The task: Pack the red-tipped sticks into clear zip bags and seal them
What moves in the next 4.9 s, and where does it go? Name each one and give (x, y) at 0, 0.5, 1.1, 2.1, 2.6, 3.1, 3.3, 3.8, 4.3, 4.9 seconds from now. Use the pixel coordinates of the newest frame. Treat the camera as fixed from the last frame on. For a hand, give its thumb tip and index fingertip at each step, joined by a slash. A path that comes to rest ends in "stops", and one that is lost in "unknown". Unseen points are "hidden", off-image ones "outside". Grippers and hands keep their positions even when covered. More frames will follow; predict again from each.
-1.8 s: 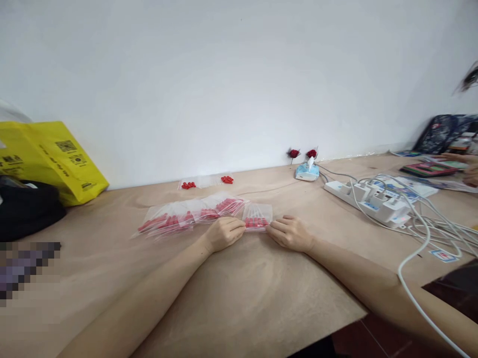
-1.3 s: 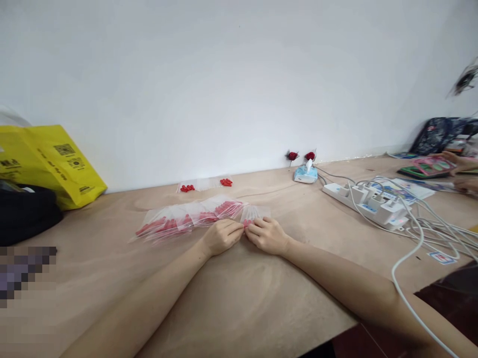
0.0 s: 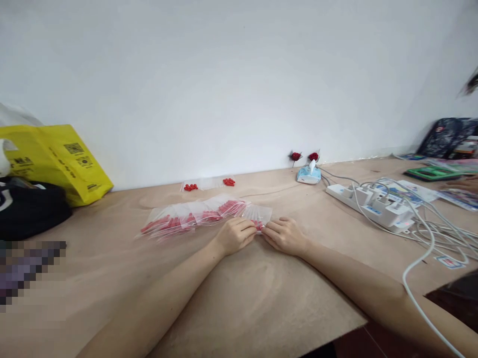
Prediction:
clear zip bag of red-tipped sticks: (258, 217) (257, 220) (275, 212) (270, 205) stops
clear zip bag of red-tipped sticks: hidden hidden (228, 207) (237, 221) (243, 232) (241, 231) (241, 232) (243, 228) stops
left hand: (255, 233)/(257, 234) (253, 233)/(252, 235) (234, 218)/(236, 215) (227, 235)/(229, 237) (234, 248)/(235, 252) (226, 248)/(231, 249) (226, 249)/(230, 250) (228, 242)/(230, 244) (246, 244)/(249, 246) (244, 246)/(246, 246)
right hand: (263, 234)/(264, 234) (270, 234)/(268, 234) (295, 211)/(292, 214) (264, 231)/(259, 224) (263, 254)/(254, 248) (261, 243)/(262, 246) (261, 244)/(264, 247) (261, 243)/(266, 248) (255, 243)/(257, 247) (255, 242)/(257, 248)

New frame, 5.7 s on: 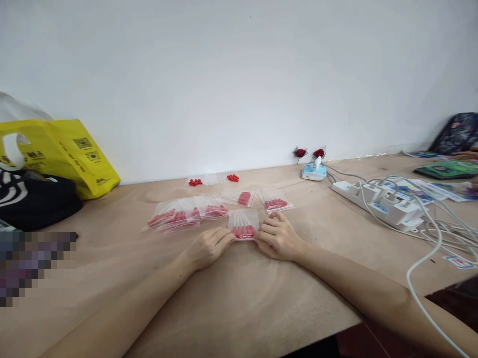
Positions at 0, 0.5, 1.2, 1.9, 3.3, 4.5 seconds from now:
clear zip bag of red-tipped sticks: (243, 225) (245, 222) (280, 195) (270, 198) stops
clear zip bag of red-tipped sticks: (242, 198) (242, 198) (242, 197) (242, 217) (238, 219) (237, 218)
left hand: (232, 239)/(234, 239) (231, 238)/(234, 240) (243, 211)/(249, 202) (241, 243)/(251, 235) (225, 233)/(230, 233) (226, 232)/(230, 228)
right hand: (257, 238)/(257, 240) (245, 235)/(249, 239) (295, 187)/(300, 192) (275, 202)/(275, 204) (258, 234)/(254, 231) (255, 226)/(254, 228)

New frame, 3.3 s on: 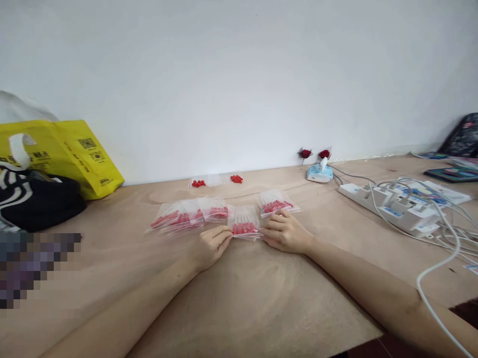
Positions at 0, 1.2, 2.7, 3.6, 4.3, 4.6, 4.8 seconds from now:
clear zip bag of red-tipped sticks: (244, 223) (244, 221) (245, 222) (244, 224) (251, 206) stops
clear zip bag of red-tipped sticks: (217, 209) (217, 209) (217, 209) (217, 209) (217, 208) (220, 212) (225, 222)
left hand: (231, 237)/(235, 237) (232, 235)/(236, 231) (242, 236)/(247, 234) (226, 238)/(229, 238) (221, 226)/(218, 226) (221, 226)/(226, 225) (222, 238)/(229, 238)
right hand: (264, 238)/(260, 235) (261, 229)/(260, 232) (261, 232)/(261, 236) (265, 232)/(262, 236) (265, 209)/(263, 212) (265, 218)/(267, 215) (257, 237)/(258, 230)

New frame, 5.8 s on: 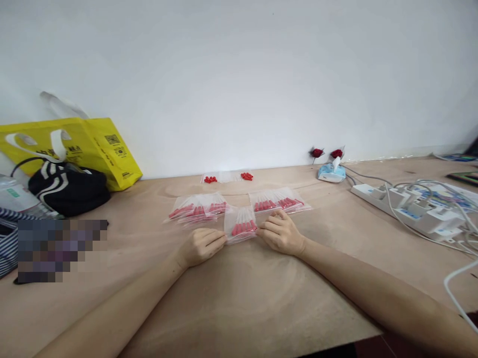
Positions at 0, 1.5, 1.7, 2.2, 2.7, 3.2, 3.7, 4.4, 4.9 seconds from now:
clear zip bag of red-tipped sticks: (240, 224) (241, 217) (241, 216) (241, 216) (240, 215) (239, 221) (238, 222) (244, 208) (249, 199)
left hand: (224, 242)/(228, 241) (242, 233)/(246, 232) (242, 232)/(245, 232) (242, 233)/(246, 234) (242, 232)/(245, 233) (232, 235)/(236, 235) (225, 237)/(214, 244) (243, 221)/(245, 220) (239, 216)/(248, 204)
right hand: (262, 231)/(259, 235) (254, 229)/(251, 231) (254, 228)/(251, 231) (254, 229)/(250, 231) (252, 230)/(249, 232) (254, 230)/(254, 236) (255, 230)/(256, 236) (266, 214)/(260, 213) (280, 211)/(277, 209)

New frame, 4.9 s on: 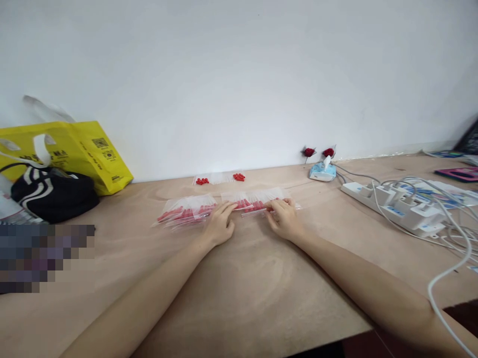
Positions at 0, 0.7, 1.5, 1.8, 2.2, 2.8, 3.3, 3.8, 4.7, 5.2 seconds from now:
clear zip bag of red-tipped sticks: (205, 207) (205, 209) (231, 239) (231, 240) (228, 237) (227, 233) (227, 229) (226, 226) stops
left hand: (228, 218)/(238, 206) (201, 211)/(205, 211) (226, 258)/(231, 258) (220, 271)/(227, 247) (215, 255)/(221, 255) (214, 249)/(217, 249) (216, 244)/(220, 243) (231, 241)/(235, 241) stops
right hand: (268, 212)/(265, 211) (261, 223)/(260, 226) (254, 265)/(242, 246) (246, 271)/(243, 247) (244, 255)/(241, 247) (248, 242)/(250, 245) (246, 236)/(249, 241) (242, 237)/(244, 240) (239, 236)/(236, 238) (238, 237)/(235, 238)

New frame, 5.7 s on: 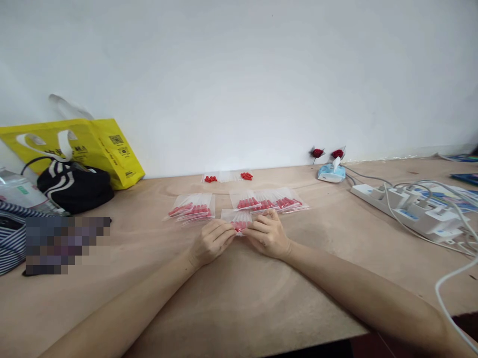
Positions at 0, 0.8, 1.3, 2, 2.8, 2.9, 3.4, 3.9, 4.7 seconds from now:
clear zip bag of red-tipped sticks: (237, 222) (239, 224) (228, 225) (232, 202) stops
clear zip bag of red-tipped sticks: (179, 208) (179, 208) (179, 208) (179, 208) (178, 205) (180, 204) (179, 205) (235, 223) (239, 228)
left hand: (235, 234)/(238, 234) (231, 248)/(227, 238) (222, 232)/(229, 223) (234, 219)/(241, 204) (210, 214)/(213, 204) (186, 216)/(193, 205) (169, 209)/(172, 209) (228, 235)/(233, 234) (226, 243)/(232, 243)
right hand: (247, 232)/(244, 233) (247, 236)/(248, 240) (253, 239)/(247, 231) (261, 224)/(262, 214) (265, 220)/(266, 212) (266, 220)/(265, 214) (266, 220)/(265, 218) (260, 236)/(255, 210) (259, 237)/(259, 240)

